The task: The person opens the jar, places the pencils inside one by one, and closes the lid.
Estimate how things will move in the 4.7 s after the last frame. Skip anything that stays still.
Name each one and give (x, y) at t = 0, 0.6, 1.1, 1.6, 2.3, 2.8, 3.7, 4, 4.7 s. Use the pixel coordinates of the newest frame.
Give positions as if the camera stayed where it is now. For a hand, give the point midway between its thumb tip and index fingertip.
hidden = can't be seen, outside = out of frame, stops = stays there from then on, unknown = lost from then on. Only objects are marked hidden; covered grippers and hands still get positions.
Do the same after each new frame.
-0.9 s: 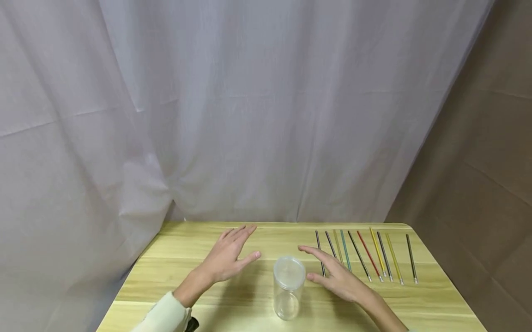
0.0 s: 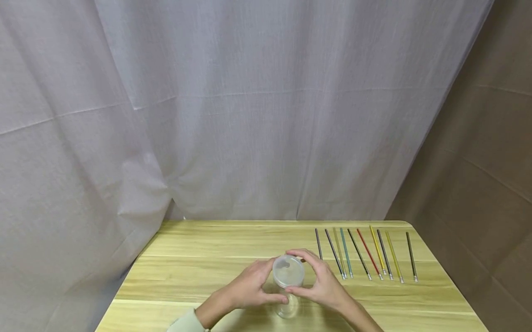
left hand: (297, 276) (301, 282) (302, 282) (302, 283) stops

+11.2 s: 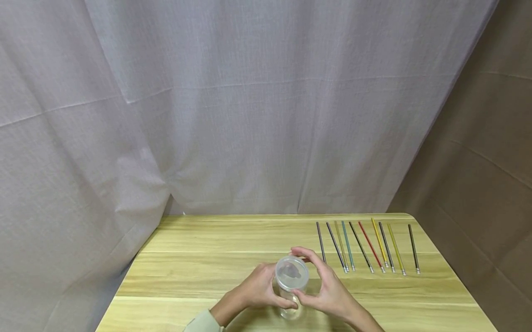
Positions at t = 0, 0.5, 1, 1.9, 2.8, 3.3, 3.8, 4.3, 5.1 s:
translucent round jar lid: (292, 273) (292, 273) (292, 273) (292, 274) (291, 273) (292, 271) (316, 262) (355, 284) (359, 310)
right hand: (301, 269) (300, 269) (301, 269) (299, 269) (299, 268) (301, 267) (325, 260) (362, 280) (364, 302)

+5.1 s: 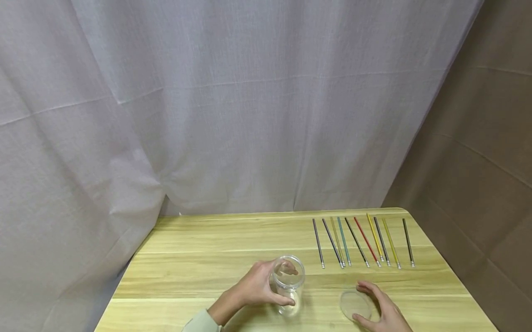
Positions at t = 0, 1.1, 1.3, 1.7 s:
right hand: (361, 297) (345, 235) (336, 225) (328, 221)

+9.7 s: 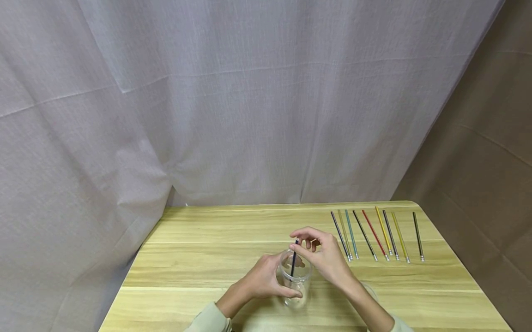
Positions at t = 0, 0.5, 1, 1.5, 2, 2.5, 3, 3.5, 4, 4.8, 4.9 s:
right hand: (298, 241) (301, 241) (307, 241) (305, 243) (307, 241) (310, 249) (312, 250) (314, 248) (313, 250) (327, 237) (331, 230)

